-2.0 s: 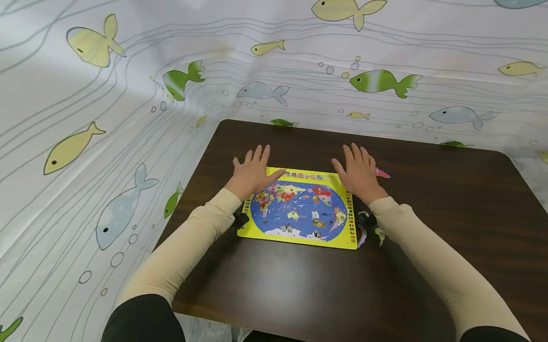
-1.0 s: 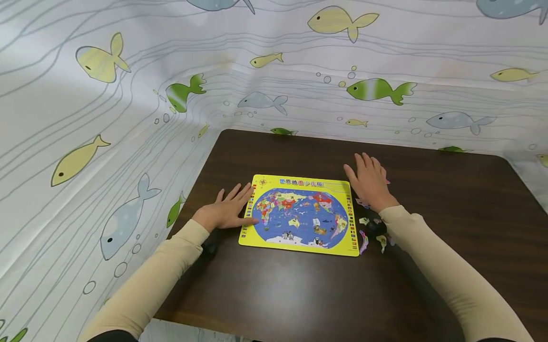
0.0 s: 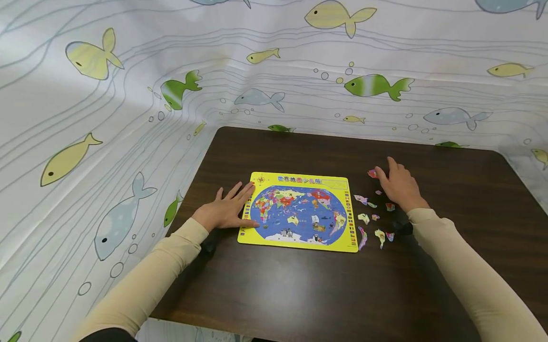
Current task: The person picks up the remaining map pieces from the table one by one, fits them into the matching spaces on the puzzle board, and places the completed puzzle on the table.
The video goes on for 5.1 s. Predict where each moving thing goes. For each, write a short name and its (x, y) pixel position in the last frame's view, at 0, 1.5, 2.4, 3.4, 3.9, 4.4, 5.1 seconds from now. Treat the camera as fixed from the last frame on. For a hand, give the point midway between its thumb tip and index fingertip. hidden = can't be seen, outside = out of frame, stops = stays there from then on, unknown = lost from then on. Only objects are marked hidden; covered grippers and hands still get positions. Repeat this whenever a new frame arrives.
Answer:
large red map piece: (373, 174) (375, 174) (355, 170) (319, 193) stops
right hand: (382, 163) (381, 177) (363, 176) (325, 195) stops

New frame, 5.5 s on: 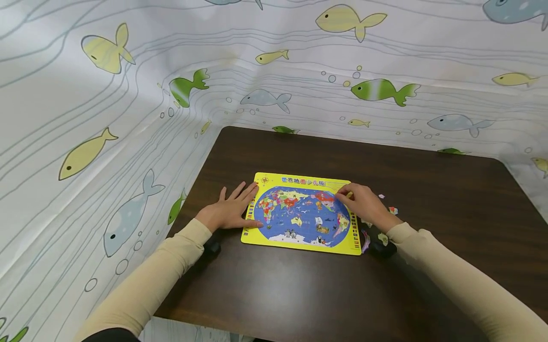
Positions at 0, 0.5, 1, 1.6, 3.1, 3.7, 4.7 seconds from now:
wide pink-purple map piece: (364, 201) (364, 201) (364, 201) (364, 201) (329, 202) stops
right hand: (333, 198) (361, 187) (370, 204) (368, 206) (330, 206) (330, 203) (346, 195)

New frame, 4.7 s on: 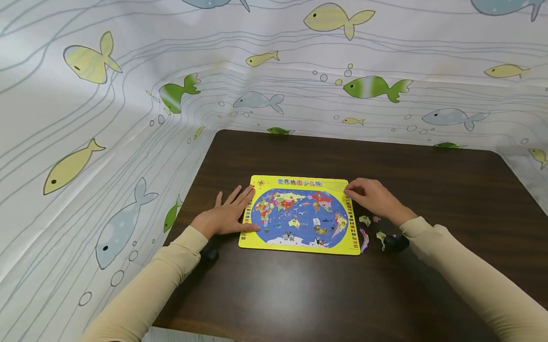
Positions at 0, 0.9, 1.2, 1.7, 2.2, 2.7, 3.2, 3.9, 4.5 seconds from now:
narrow pale green map piece: hidden (373, 206) (372, 205) (371, 206) (357, 204) (328, 208) stops
right hand: (343, 194) (375, 209) (376, 212) (376, 210) (361, 210) (332, 211) (328, 211) (328, 210) (330, 207)

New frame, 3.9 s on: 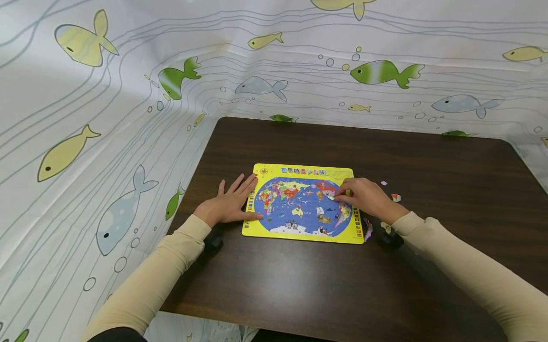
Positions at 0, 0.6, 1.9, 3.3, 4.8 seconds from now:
right hand: (332, 201) (334, 197) (330, 198) (386, 185) (385, 186)

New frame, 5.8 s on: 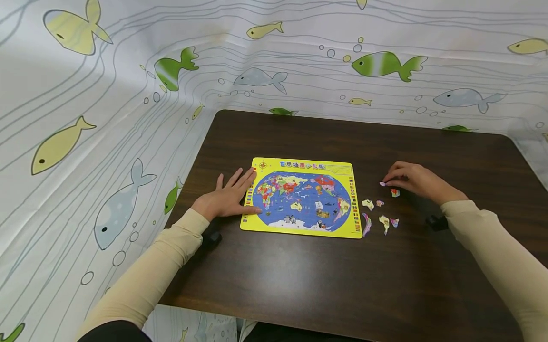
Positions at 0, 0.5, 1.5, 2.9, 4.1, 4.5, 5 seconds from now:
tiny pale pink map piece: (382, 183) (381, 183) (373, 187) (375, 185) (373, 186) (373, 186) (351, 174)
right hand: (386, 186) (384, 186) (374, 190) (376, 186) (374, 188) (374, 188) (348, 178)

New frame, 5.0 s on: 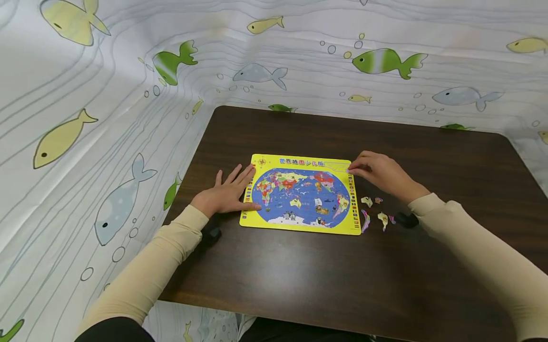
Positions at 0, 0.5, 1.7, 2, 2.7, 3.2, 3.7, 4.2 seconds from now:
tiny pale pink map piece: (350, 171) (318, 177) (312, 177) stops
right hand: (348, 175) (318, 178) (309, 179) (311, 178) (329, 166) (388, 178) (392, 183) (396, 185)

